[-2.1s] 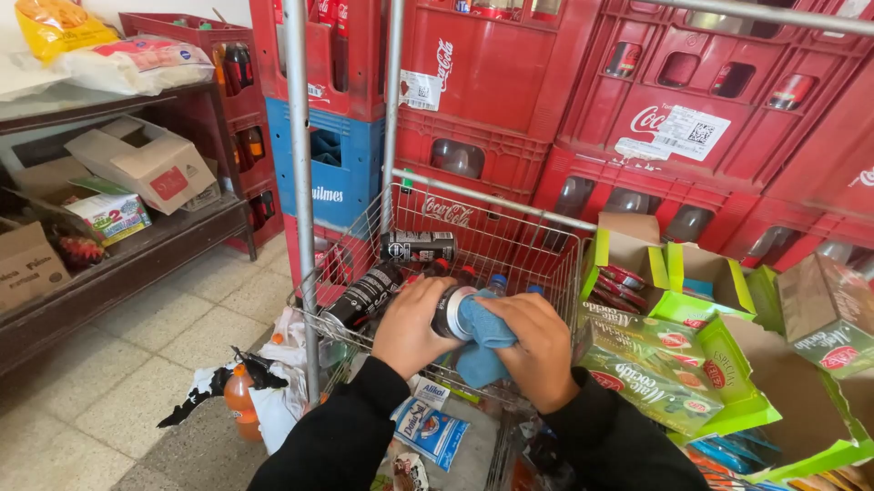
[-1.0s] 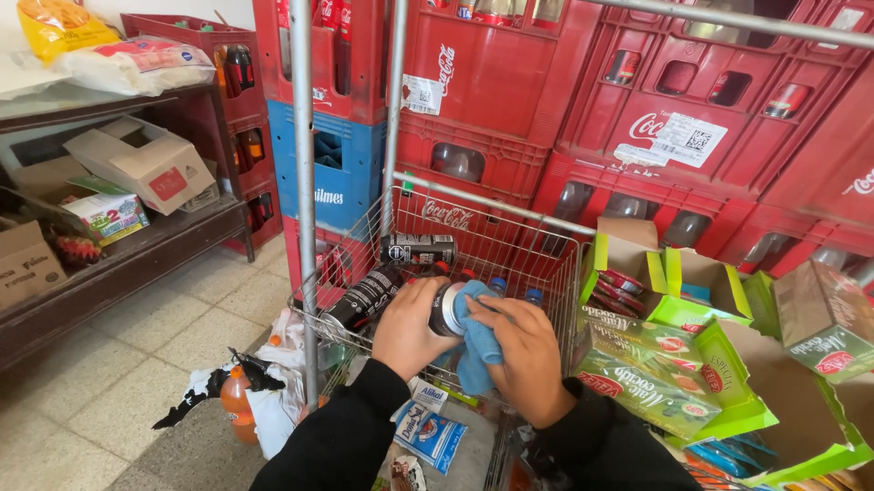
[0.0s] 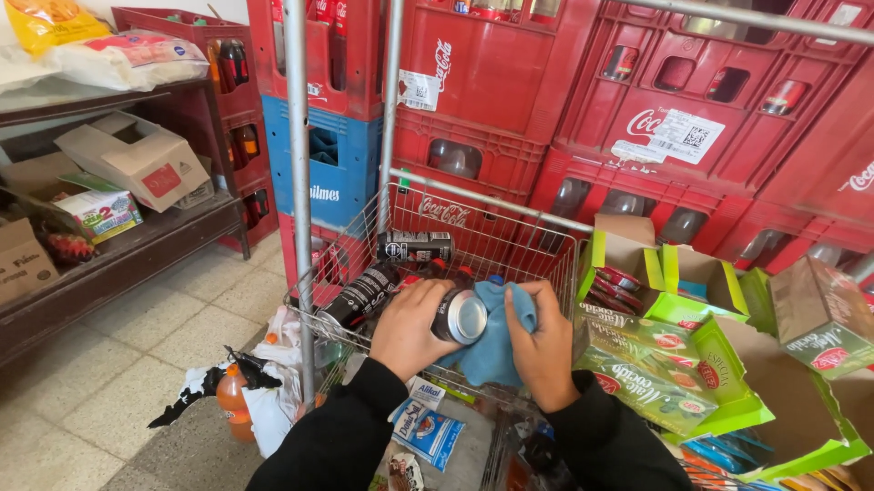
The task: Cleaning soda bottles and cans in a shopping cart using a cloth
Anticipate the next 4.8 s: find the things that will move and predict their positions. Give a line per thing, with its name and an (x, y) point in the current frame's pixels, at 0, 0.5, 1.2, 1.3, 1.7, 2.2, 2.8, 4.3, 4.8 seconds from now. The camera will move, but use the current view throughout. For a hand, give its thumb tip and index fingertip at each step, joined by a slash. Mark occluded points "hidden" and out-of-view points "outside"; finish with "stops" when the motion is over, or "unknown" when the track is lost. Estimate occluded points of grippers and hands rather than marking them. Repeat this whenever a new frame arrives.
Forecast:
blue cleaning cloth: (497, 336) (470, 332) (461, 310) (463, 309) (484, 326) (467, 311) (442, 301) (436, 299) (450, 291)
black energy drink can: (456, 315) (444, 318) (428, 299) (429, 297) (445, 305) (448, 325) (419, 302) (415, 308) (429, 299)
left hand: (464, 339)/(453, 289) (467, 338)/(452, 290) (454, 311)/(424, 276) (453, 311)/(425, 277) (466, 328)/(436, 284) (470, 340)/(454, 294) (452, 310)/(418, 277) (449, 310)/(417, 276) (458, 316)/(426, 281)
right hand: (513, 291)/(511, 294) (468, 335)/(462, 318) (468, 354)/(454, 334) (462, 351)/(462, 323) (491, 320)/(492, 305) (465, 340)/(463, 320) (455, 356)/(448, 337) (452, 357)/(447, 342) (474, 336)/(470, 317)

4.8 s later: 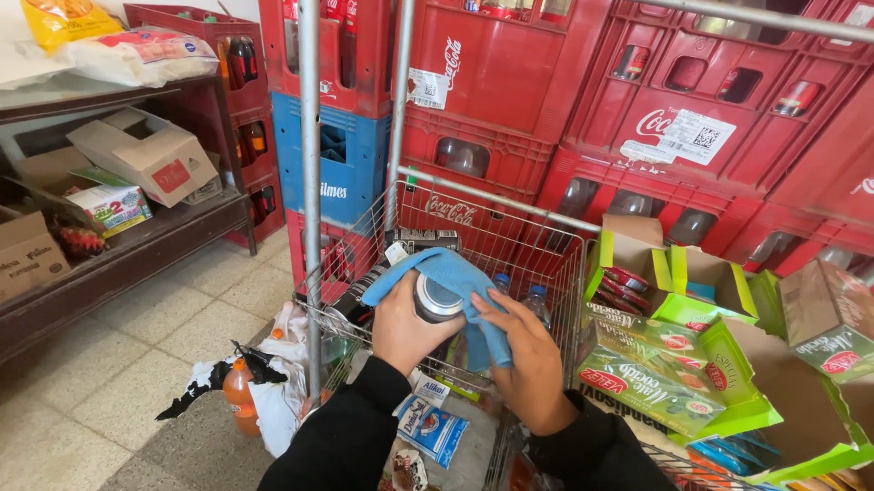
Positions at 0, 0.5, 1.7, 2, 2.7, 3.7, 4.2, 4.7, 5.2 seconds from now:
blue cleaning cloth: (460, 288) (469, 293) (507, 342) (508, 352) (517, 347) (517, 347) (519, 336) (514, 327) (512, 320)
black energy drink can: (437, 296) (466, 323) (460, 297) (443, 278) (486, 282) (490, 269) (517, 240) (522, 245) (523, 249)
left hand: (466, 314)/(434, 279) (475, 345)/(460, 302) (471, 320)/(440, 276) (462, 293)/(417, 265) (450, 270)/(422, 238) (446, 298)/(458, 250) (483, 270)/(499, 229) (495, 270)/(517, 238) (496, 271)/(522, 243)
right hand: (482, 333)/(479, 314) (497, 318)/(490, 302) (488, 303)/(494, 297) (462, 358)/(472, 314) (459, 334)/(470, 287) (484, 296)/(521, 236) (473, 333)/(492, 317) (468, 334)/(489, 319) (469, 327)/(488, 318)

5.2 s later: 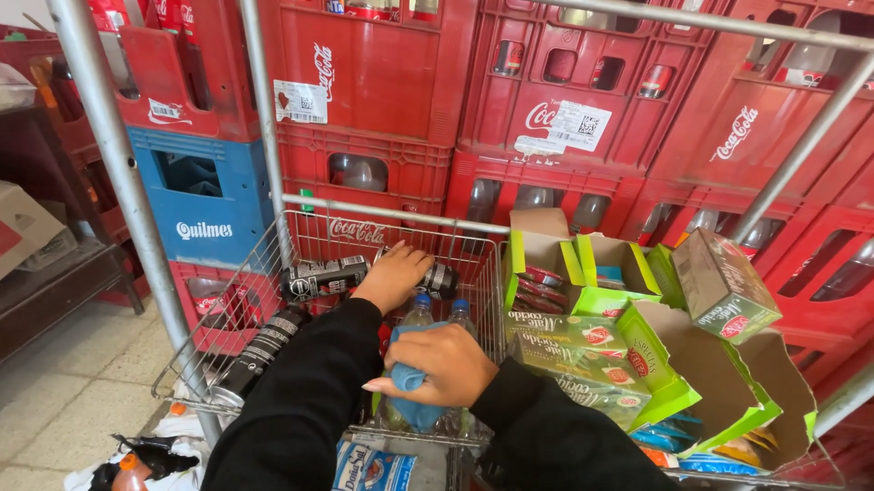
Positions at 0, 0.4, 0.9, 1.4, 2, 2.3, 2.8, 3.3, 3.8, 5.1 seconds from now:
blue cleaning cloth: (414, 383) (414, 380) (416, 382) (428, 376) (435, 367) (427, 335) (394, 319) (402, 330) (411, 321) (394, 319)
black energy drink can: (426, 276) (429, 279) (425, 280) (406, 306) stops
left hand: (411, 292)/(431, 257) (409, 285)/(432, 262) (407, 302)/(425, 261) (423, 275)/(421, 255) (427, 361)/(412, 335) (386, 322)/(389, 299) (334, 278)/(334, 268) (323, 325)/(309, 342) (344, 365)/(332, 294) (281, 290)/(297, 273)
right hand: (372, 392)/(395, 370) (372, 384)/(395, 369) (374, 383)/(401, 370) (407, 314)/(419, 316) (458, 275)/(457, 286) (488, 256)/(487, 262) (458, 265)/(468, 258) (485, 230)/(491, 259) (493, 231)/(497, 253) (516, 224)/(503, 236)

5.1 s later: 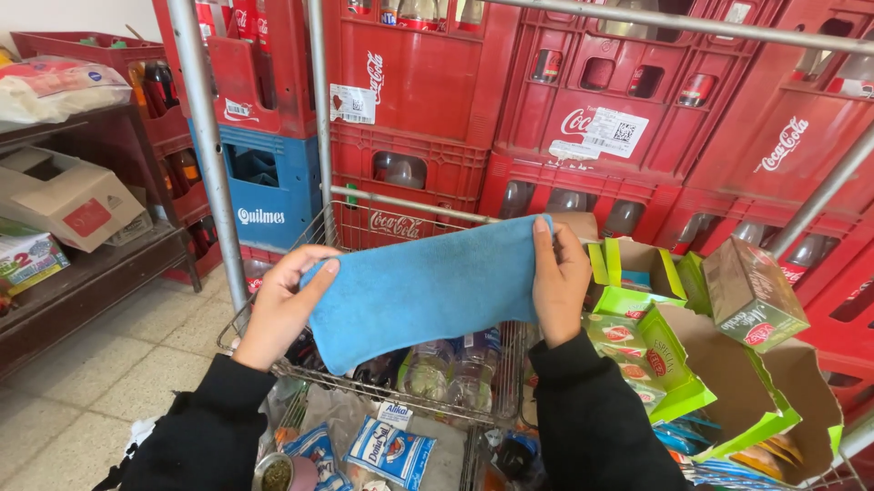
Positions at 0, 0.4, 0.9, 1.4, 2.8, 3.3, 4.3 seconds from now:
blue cleaning cloth: (426, 291) (438, 319) (439, 333) (427, 335) (488, 266) stops
left hand: (332, 261)/(346, 249) (365, 264)/(364, 261) (430, 262)/(432, 253) (417, 271)/(429, 250) (391, 304)/(355, 293) (396, 294)/(358, 288) (392, 272)/(360, 270)
right hand: (543, 219)/(531, 230) (506, 250)/(514, 252) (444, 284)/(445, 277) (432, 318)/(450, 245) (499, 234)/(499, 246) (497, 235)/(493, 249) (492, 236)/(487, 247)

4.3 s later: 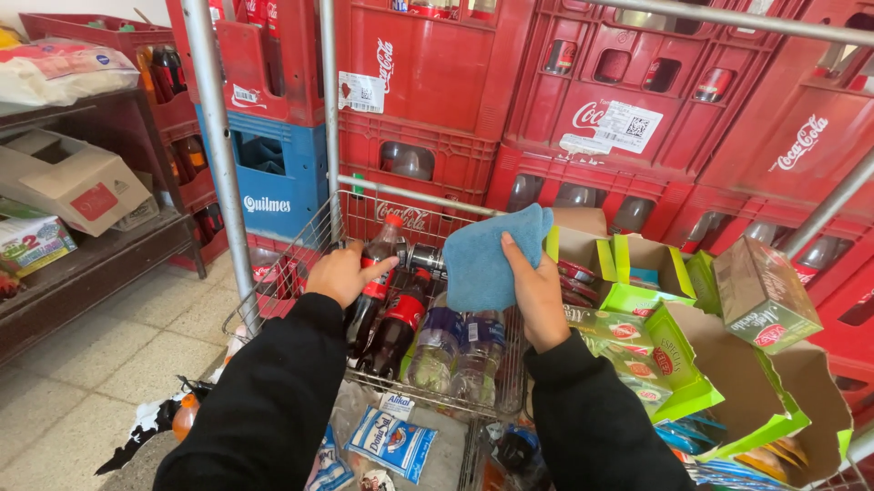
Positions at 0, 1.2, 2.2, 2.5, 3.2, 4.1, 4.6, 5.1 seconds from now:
blue cleaning cloth: (492, 259) (487, 262) (475, 258) (471, 255) (391, 341) (407, 288) (394, 353) (424, 268)
black energy drink can: hidden (317, 296) (389, 265) (400, 289) (397, 278) (410, 330) (404, 286) (413, 322)
small Coca-Cola bottle: (374, 286) (365, 314) (365, 314) hidden hidden hidden hidden hidden
left hand: (399, 263)/(367, 260) (343, 287)/(320, 281) (389, 227)/(379, 215) (377, 232)/(391, 232) (393, 293)/(372, 254) (385, 263)/(432, 285) (375, 252)/(395, 297) (398, 256)/(419, 253)
right hand: (502, 228)/(496, 240) (500, 231)/(492, 246) (478, 244)/(479, 272) (475, 245)/(471, 267) (406, 410)/(370, 364) (416, 336)/(389, 306) (404, 398)/(388, 384) (432, 299)/(414, 271)

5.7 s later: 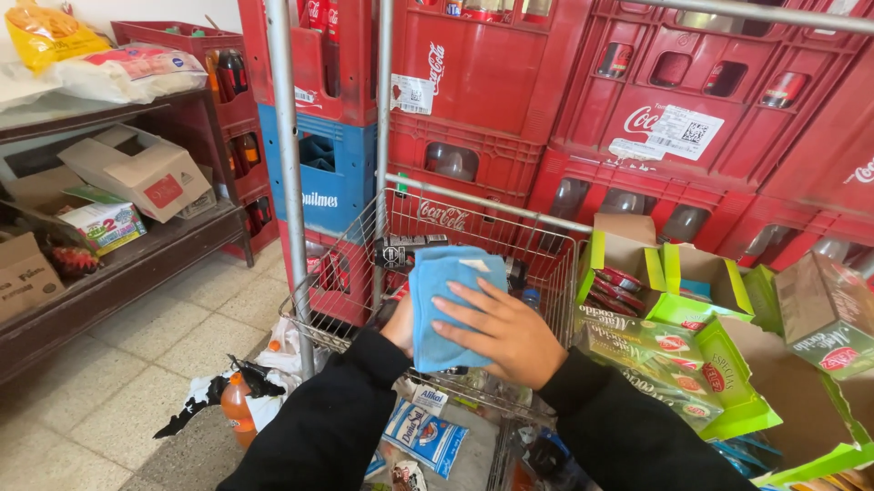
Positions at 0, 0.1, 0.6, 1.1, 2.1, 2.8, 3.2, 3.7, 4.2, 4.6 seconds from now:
blue cleaning cloth: (453, 306) (450, 323) (442, 339) (483, 264) (483, 263) (434, 329) (472, 264) (455, 286) (430, 341) (449, 299)
black energy drink can: (453, 299) (453, 295) (453, 273) (454, 322) (450, 318) (449, 259) (451, 328) (443, 338) (439, 266) (450, 355)
left hand: (430, 260)/(486, 287) (429, 259)/(494, 298) (433, 257)/(495, 296) (434, 247)/(467, 268) (439, 263)/(450, 250) (418, 250)/(485, 303) (440, 267)/(452, 248) (430, 259)/(455, 255) (405, 250)/(482, 292) (431, 260)/(464, 258)
right hand: (449, 355)/(430, 328) (445, 375)/(424, 351) (447, 376)/(422, 359) (486, 292)/(478, 263) (485, 296)/(477, 254) (443, 379)/(412, 366) (472, 313)/(454, 283) (462, 333)/(439, 311) (440, 391)/(412, 377) (452, 335)/(427, 322)

